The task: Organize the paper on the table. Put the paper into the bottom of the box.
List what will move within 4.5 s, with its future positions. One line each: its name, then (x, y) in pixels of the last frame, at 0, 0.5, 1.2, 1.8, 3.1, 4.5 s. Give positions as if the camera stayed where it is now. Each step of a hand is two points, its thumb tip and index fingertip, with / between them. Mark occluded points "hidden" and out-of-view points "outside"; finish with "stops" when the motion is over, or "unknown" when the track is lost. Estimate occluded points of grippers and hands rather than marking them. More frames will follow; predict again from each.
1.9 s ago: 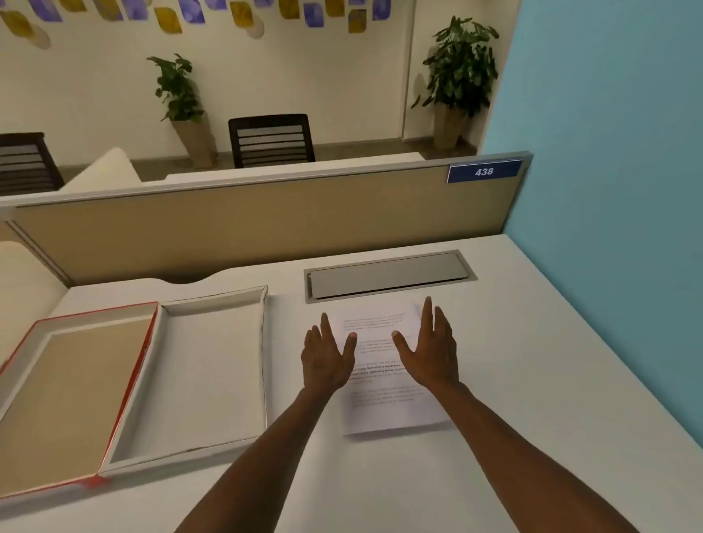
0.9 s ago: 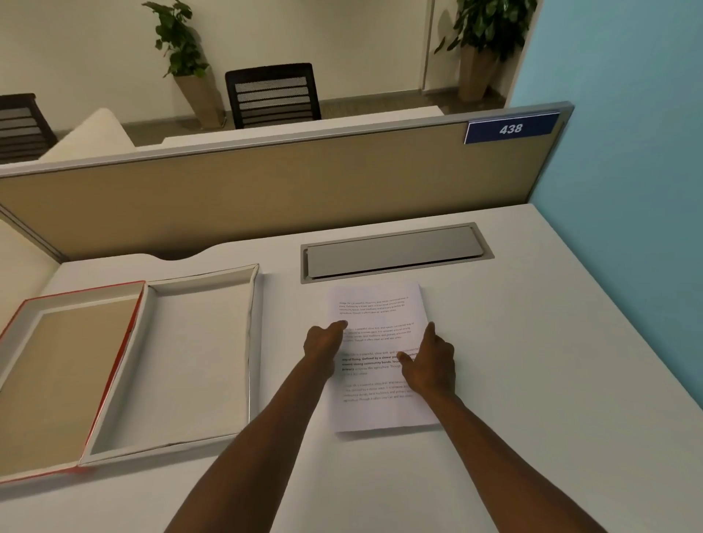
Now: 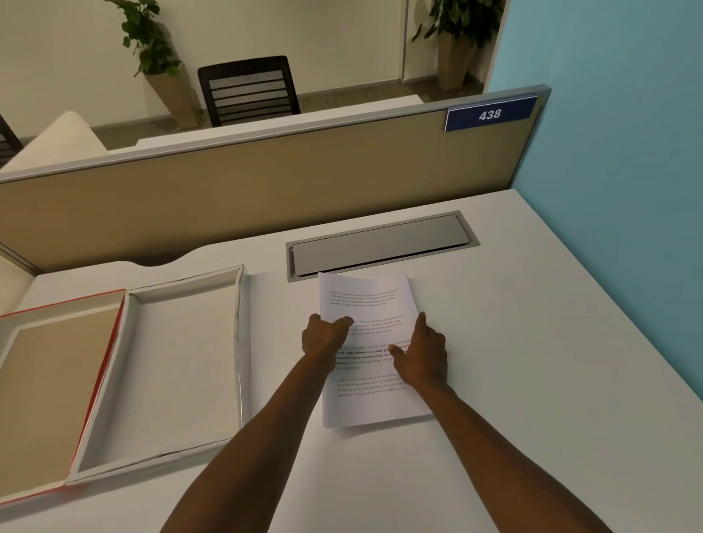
stack of printed white paper: (372, 348) (372, 349) (378, 341) (368, 327) (373, 340) (140, 362)
left hand: (350, 320)/(328, 321) (343, 322)/(338, 321) (348, 322)/(337, 304) (335, 326)/(309, 294) (331, 337)/(314, 307) (124, 352)/(125, 349)
right hand: (388, 346)/(422, 314) (390, 346)/(425, 316) (419, 299)/(415, 311) (423, 315)/(428, 297) (412, 314)/(420, 301) (204, 353)/(215, 339)

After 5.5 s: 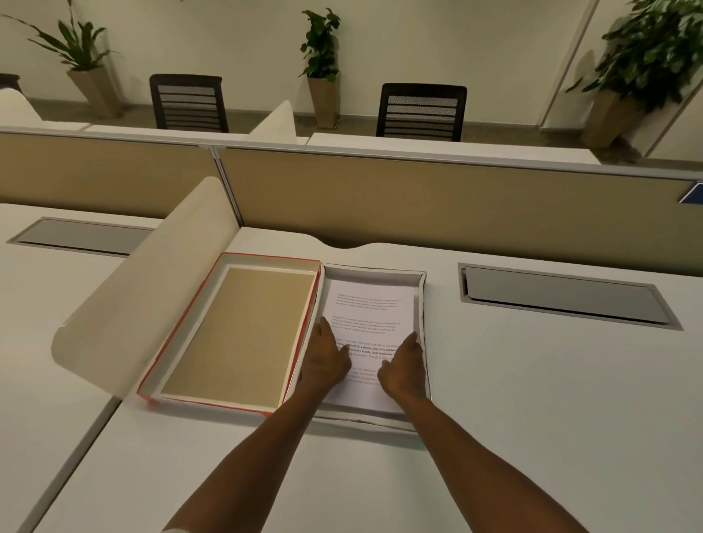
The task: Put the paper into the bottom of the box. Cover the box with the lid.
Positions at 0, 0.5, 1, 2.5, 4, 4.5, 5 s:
stack of printed white paper: (368, 343) (365, 347) (342, 354) (342, 354) hidden hidden hidden
orange-edged box lid: (242, 330) (242, 330) (242, 330) (266, 284) (375, 331) (370, 336) (369, 337)
left hand: (350, 347)/(324, 318) (356, 358)/(322, 326) (257, 352)/(228, 335) (251, 309)/(196, 284) (314, 352)/(304, 333) (301, 361)/(300, 345) (299, 370)/(292, 345)
right hand: (384, 365)/(414, 334) (384, 365)/(410, 342) (321, 368)/(342, 329) (229, 238)/(243, 245) (432, 375)/(426, 369) (426, 377)/(427, 370) (416, 386)/(432, 363)

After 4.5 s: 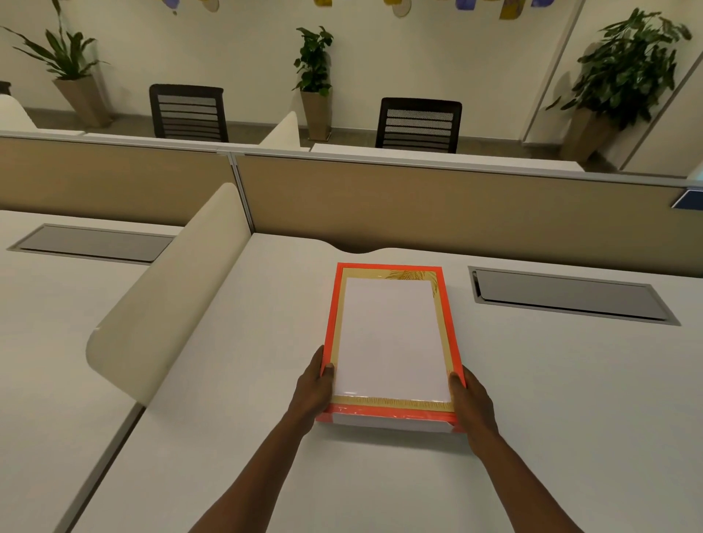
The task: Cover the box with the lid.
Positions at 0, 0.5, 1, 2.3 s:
left hand: (334, 361)/(328, 345) (331, 370)/(320, 345) (347, 366)/(329, 338) (347, 368)/(326, 340)
right hand: (455, 373)/(453, 367) (446, 382)/(459, 359) (424, 353)/(437, 337) (440, 378)/(451, 381)

